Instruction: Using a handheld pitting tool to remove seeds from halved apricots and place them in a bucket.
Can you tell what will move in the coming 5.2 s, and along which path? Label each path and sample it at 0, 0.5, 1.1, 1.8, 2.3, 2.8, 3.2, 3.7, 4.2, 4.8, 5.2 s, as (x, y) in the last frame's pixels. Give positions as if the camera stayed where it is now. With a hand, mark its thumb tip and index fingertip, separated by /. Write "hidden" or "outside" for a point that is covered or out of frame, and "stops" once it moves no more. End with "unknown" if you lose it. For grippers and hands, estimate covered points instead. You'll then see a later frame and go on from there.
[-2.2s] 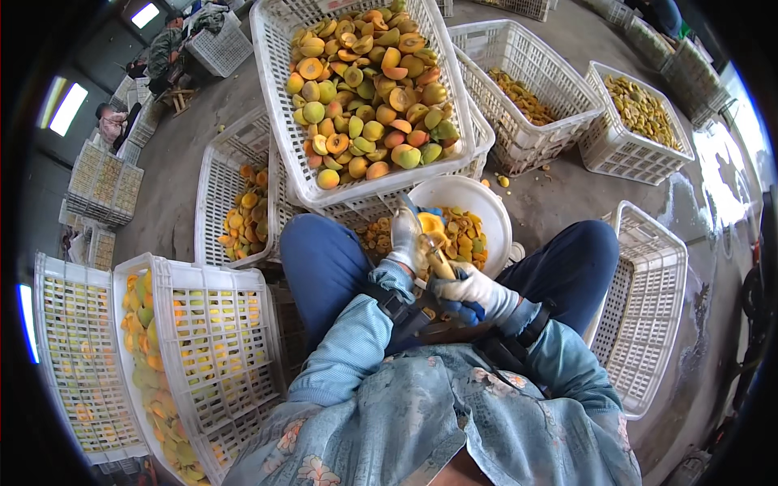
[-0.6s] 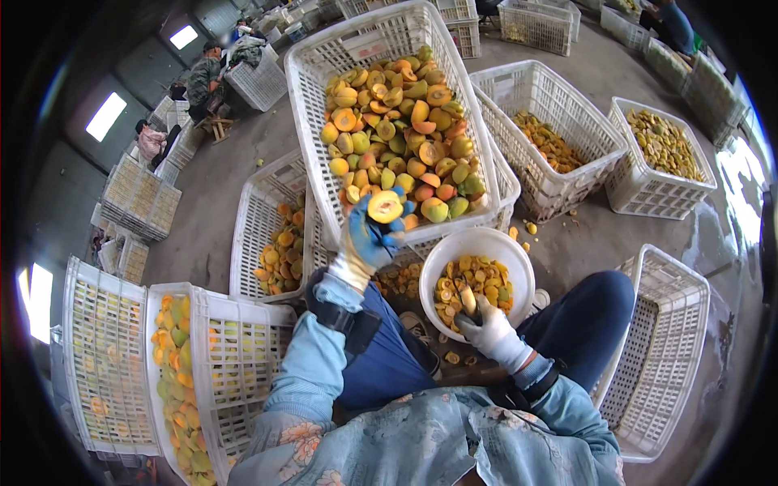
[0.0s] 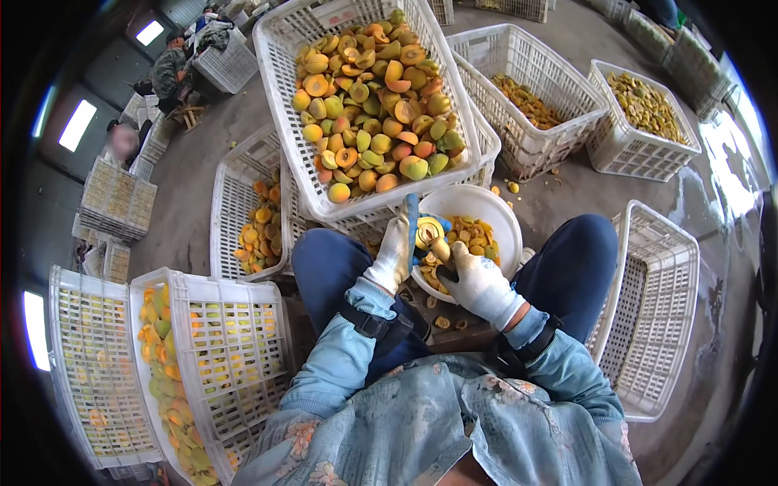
wooden-handled pitting tool: (440, 249) (438, 260) (443, 257) (445, 255) (451, 260) (454, 257) (456, 257) (446, 264) (465, 247) (464, 248) (458, 246)
yellow apricot half: (427, 232) (424, 242) (435, 232) (436, 230) (447, 236) (453, 232) (452, 231) (447, 235) (305, 199) hidden hidden
left hand: (409, 195)/(442, 228) (416, 201)/(428, 234) (419, 198)/(437, 233) (420, 204)/(446, 217) (435, 204)/(458, 224) (437, 203)/(461, 215) (438, 204)/(463, 220) (425, 198)/(463, 220) (278, 181)/(297, 174) (386, 161)/(377, 130) (352, 134)/(383, 144)
right hand: (441, 275)/(452, 254) (441, 290)/(450, 268) (431, 281)/(437, 271) (441, 281)/(436, 279) (435, 278)/(439, 288) (435, 276)/(438, 276) (445, 287)/(443, 278) (435, 288)/(434, 288) (457, 272)/(461, 267) (460, 266)/(462, 261) (450, 269)/(451, 260)

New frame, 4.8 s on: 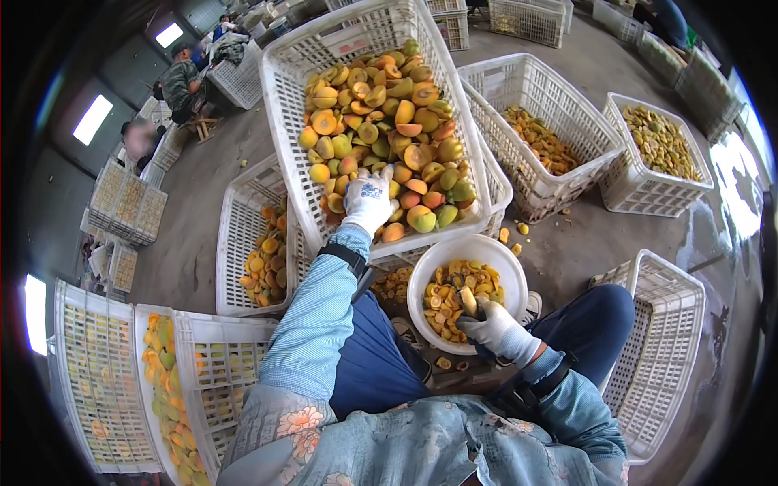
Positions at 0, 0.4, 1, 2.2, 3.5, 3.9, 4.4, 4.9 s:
wooden-handled pitting tool: (468, 300) (461, 302) (442, 303) (449, 315) (474, 296) (464, 305) stops
orange apricot half: hidden (374, 206) (427, 284) (441, 285) (329, 274) hidden hidden hidden
blushed orange apricot half: (393, 232) (393, 232) (393, 232) (393, 232) (393, 232) (393, 232) (387, 225) (420, 267)
left hand: (395, 204)/(386, 170) (359, 186)/(391, 194) (400, 252)/(443, 274) (416, 254)/(450, 274) (296, 256)/(322, 247) (373, 218)/(357, 200) (375, 208)/(394, 209) (399, 254)/(424, 251)
right hand: (462, 319)/(465, 313) (451, 325)/(454, 314) (437, 332)/(449, 310) (435, 334)/(441, 343) (470, 317)/(480, 301) (459, 324)/(470, 313) (454, 327)/(465, 314) (449, 325)/(455, 309)

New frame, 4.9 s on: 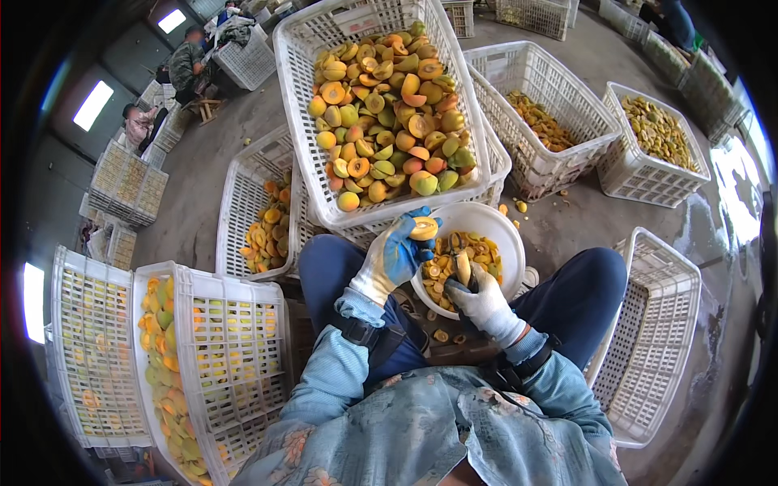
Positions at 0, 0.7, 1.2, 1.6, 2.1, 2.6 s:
wooden-handled pitting tool: (462, 267) (448, 263) (447, 269) (450, 275) (449, 277) (449, 285)
blushed orange apricot half: (422, 228) (430, 244) (437, 247) (439, 256) (446, 256) (452, 263)
left hand: (402, 213)/(426, 213) (412, 215)/(447, 236) (423, 219)/(455, 243) (421, 215)/(450, 242) (430, 221)/(458, 244) (431, 222)/(467, 252)
right hand: (450, 286)/(455, 272) (438, 286)/(453, 269) (437, 297)/(439, 287) (443, 296)/(446, 306) (452, 293)/(445, 302) (446, 299)/(444, 307)

